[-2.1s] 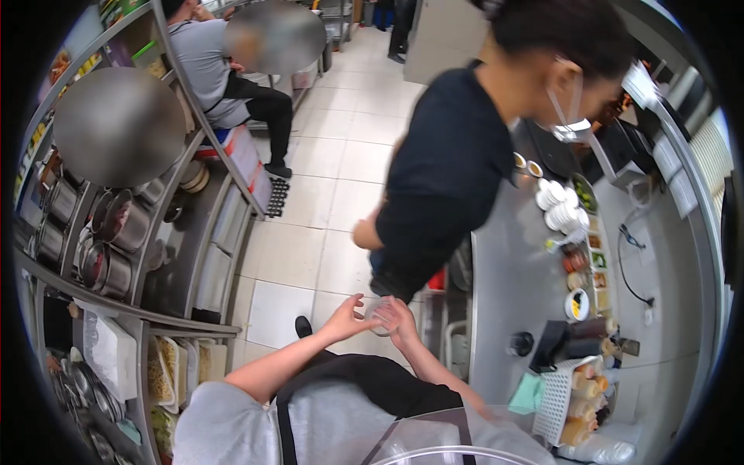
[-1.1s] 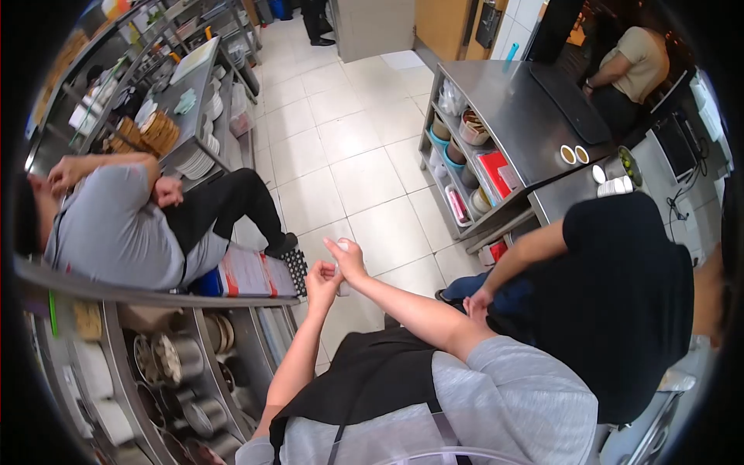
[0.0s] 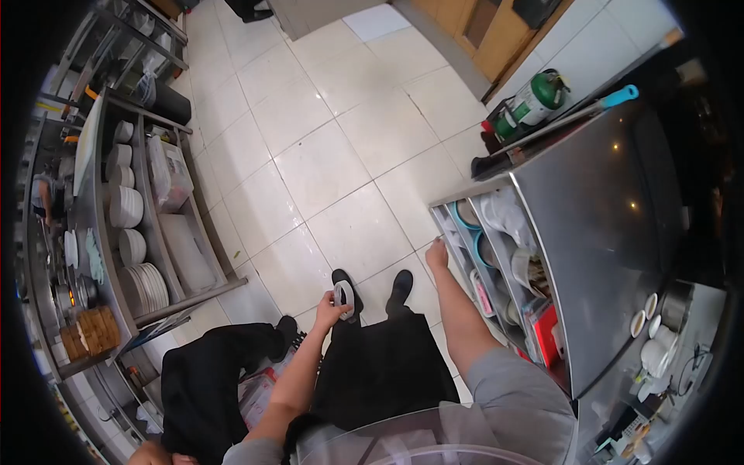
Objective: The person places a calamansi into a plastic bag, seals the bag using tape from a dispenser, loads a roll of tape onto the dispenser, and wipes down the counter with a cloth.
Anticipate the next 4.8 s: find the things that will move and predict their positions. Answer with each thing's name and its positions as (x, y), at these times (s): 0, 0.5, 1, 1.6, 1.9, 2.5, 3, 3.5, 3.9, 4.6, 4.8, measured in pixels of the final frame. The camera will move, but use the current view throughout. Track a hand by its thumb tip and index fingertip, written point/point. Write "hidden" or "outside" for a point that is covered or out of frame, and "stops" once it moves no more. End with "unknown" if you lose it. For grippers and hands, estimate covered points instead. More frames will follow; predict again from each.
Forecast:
empty white tape core: (344, 298) (336, 289) (341, 288) (345, 277) (377, 227) (411, 202) (404, 203) (418, 225) (437, 223) (426, 229) (410, 230)
left hand: (348, 306)/(337, 295) (343, 297)/(330, 285) (346, 297)/(334, 284) (351, 287)/(343, 268) (376, 221)/(375, 214) (416, 196)/(416, 193) (418, 198)/(418, 193) (432, 224)/(436, 219) (446, 223)/(451, 212) (440, 218)/(444, 213) (428, 225)/(432, 222)
right hand: (429, 248)/(433, 241) (436, 216)/(444, 208) (442, 220)/(445, 216) (437, 213)/(441, 203) (443, 215)/(446, 217) (442, 220)/(451, 216) (456, 211)/(459, 213) (464, 209)/(468, 209) (458, 215)/(460, 213) (464, 233)/(457, 227) (454, 233)/(443, 231)

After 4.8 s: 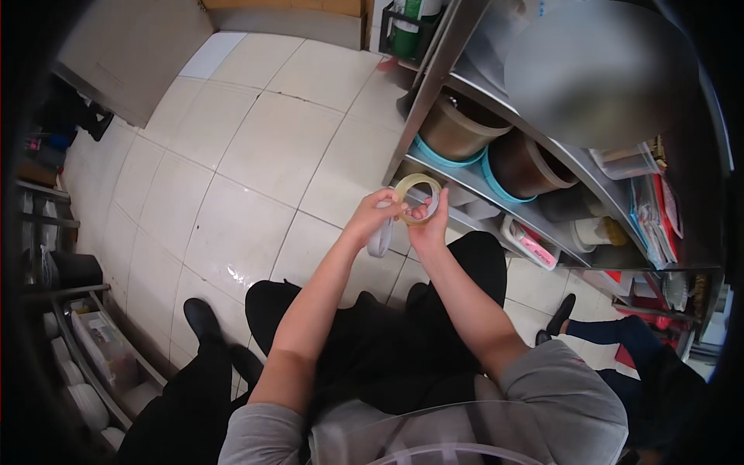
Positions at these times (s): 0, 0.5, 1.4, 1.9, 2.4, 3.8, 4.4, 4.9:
empty white tape core: (380, 232) (265, 265) (61, 171) hidden hidden hidden hidden hidden
roll of clear tape: (418, 198) (295, 205) (192, 16) (106, 30) hidden hidden hidden hidden
left hand: (402, 205)/(404, 197) (264, 229)/(264, 233) (87, 110)/(83, 121) unknown
right hand: (446, 192)/(429, 200) (288, 209)/(295, 208) outside/(205, 11) unknown

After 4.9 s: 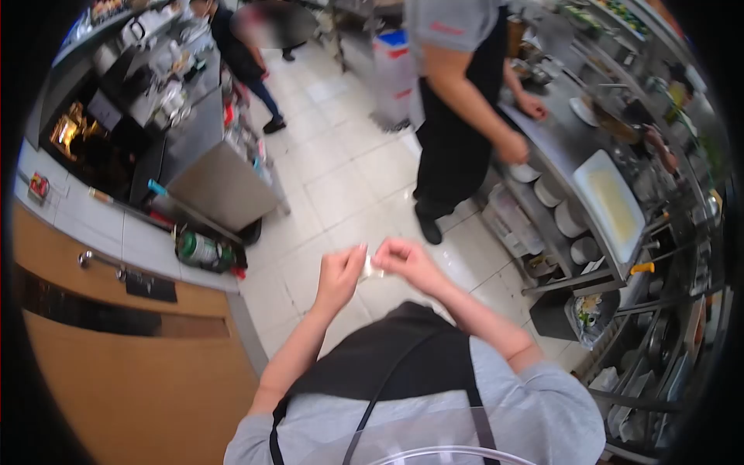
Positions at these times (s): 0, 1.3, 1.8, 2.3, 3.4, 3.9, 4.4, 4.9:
roll of clear tape: (371, 266) (291, 59) (324, 26) (325, 21) (311, 1) (288, 6) (272, 8) (252, 15)
small tape end tab: hidden (299, 60) (329, 26) hidden hidden hidden hidden (249, 15)
left hand: (359, 244)/(357, 269) (286, 52)/(284, 61) (320, 22)/(314, 28) (321, 18)/(318, 21) outside/(305, 1) (284, 5)/(283, 7) (268, 8)/(269, 10) (256, 13)/(254, 15)
right hand: (377, 258)/(379, 264) (294, 53)/(291, 58) (328, 22)/(324, 26) (327, 21)/(324, 23) (314, 2)/(311, 3) (291, 6)/(288, 8) (275, 5)/(272, 8) (250, 14)/(247, 16)

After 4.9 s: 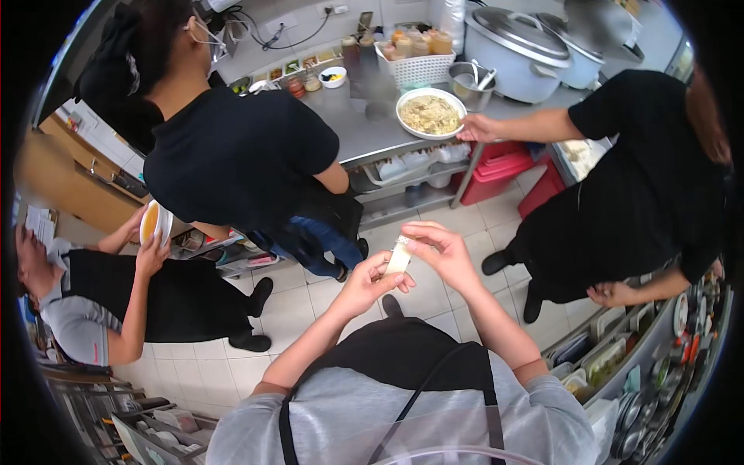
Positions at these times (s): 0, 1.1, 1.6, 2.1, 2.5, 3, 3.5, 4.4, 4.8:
roll of clear tape: (399, 258) (430, 105) (410, 85) (402, 80) (380, 83) (380, 97) (375, 98) (383, 98) (382, 97)
small tape end tab: (403, 241) hidden hidden (413, 65) (399, 69) hidden hidden hidden hidden
left hand: (405, 279)/(410, 268) (450, 120)/(442, 114) (430, 99)/(422, 95) (409, 95)/(406, 91) (383, 100)/(380, 94) (382, 108)/(382, 103) (381, 110)/(380, 105) (391, 107)/(382, 89) (391, 105)/(387, 88)
right hand: (412, 244)/(405, 231) (447, 91)/(447, 95) (423, 79)/(419, 72) (414, 59)/(414, 61) (401, 64)/(397, 65) (394, 91)/(391, 90) stops

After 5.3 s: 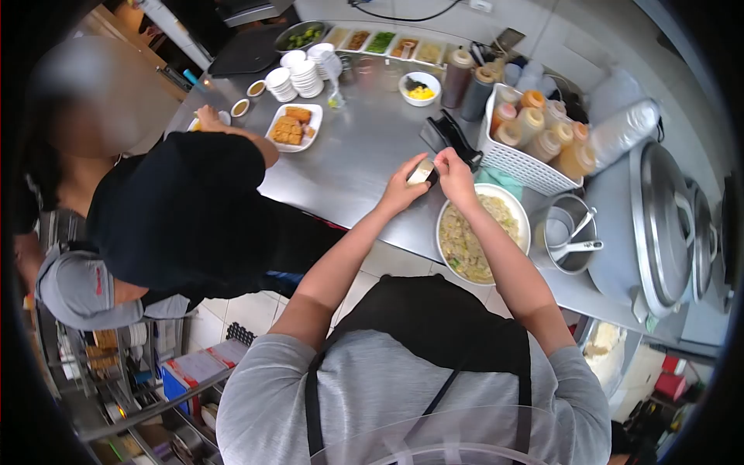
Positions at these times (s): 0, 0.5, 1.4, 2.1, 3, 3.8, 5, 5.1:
roll of clear tape: (421, 172) (403, 177) (389, 174) (389, 168) (385, 166) (381, 166) (386, 174) (386, 172)
black tape spool hub: (431, 177) (409, 182) (388, 170) (390, 168) (385, 166) (382, 166) (386, 174) (386, 172)
left hand: (427, 186)/(423, 154) (413, 193)/(401, 160) (399, 196)/(401, 161) (397, 190)/(390, 149) (394, 184)/(383, 146) (390, 187)/(381, 148) (394, 192)/(384, 171) (394, 189)/(383, 168)
right hand: (437, 161)/(440, 160) (414, 162)/(419, 161) (412, 173)/(413, 172) (411, 169)/(407, 166) (401, 165)/(398, 162) (402, 163)/(401, 165) (410, 173)/(413, 169) (412, 167)/(413, 165)

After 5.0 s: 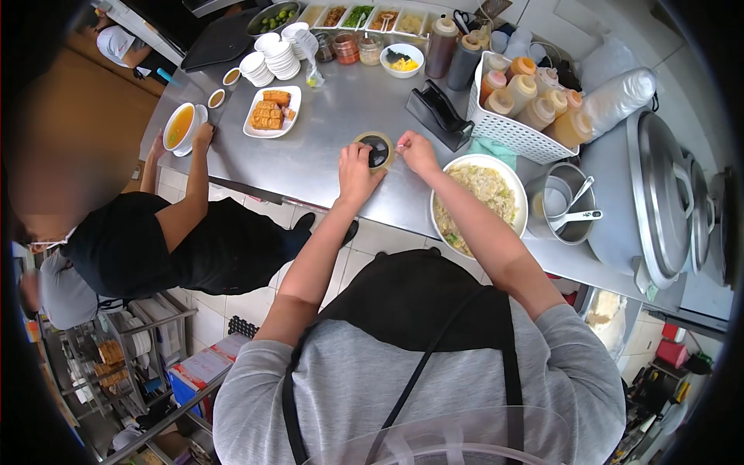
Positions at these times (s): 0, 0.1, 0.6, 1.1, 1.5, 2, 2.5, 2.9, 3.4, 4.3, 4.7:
roll of clear tape: (373, 151) (372, 149) (430, 82) (439, 81) (433, 95) (429, 96) (433, 100) (430, 103) (431, 97) stops
black tape spool hub: (373, 151) (372, 149) (416, 83) (434, 83) (428, 97) (425, 100) (430, 101) (421, 101) (423, 93) hidden hidden
black tape dispenser: (438, 116) (438, 116) (438, 116) (438, 116) (438, 116) (438, 116) (450, 111) (430, 112) (428, 109) (422, 118) (422, 118)
small tape end tab: (401, 145) hidden hidden hidden hidden hidden hidden hidden hidden (381, 167) hidden
left hand: (383, 169)/(370, 147) (383, 165)/(369, 145) (439, 96)/(415, 84) (458, 94)/(436, 83) (450, 104)/(430, 96) (448, 111)/(422, 107) (468, 142)/(450, 124) (425, 137)/(420, 125) (428, 135)/(430, 136) (377, 169)/(375, 160) (379, 211)/(379, 198)
right hand: (398, 147)/(401, 144) (399, 141)/(401, 139) (435, 62)/(436, 57) (445, 61)/(444, 58) (437, 76)/(437, 73) (440, 81)/(434, 77) (441, 87)/(442, 86) (432, 89)/(432, 86) (442, 132)/(439, 130) (510, 244)/(521, 231) (497, 256)/(491, 244)

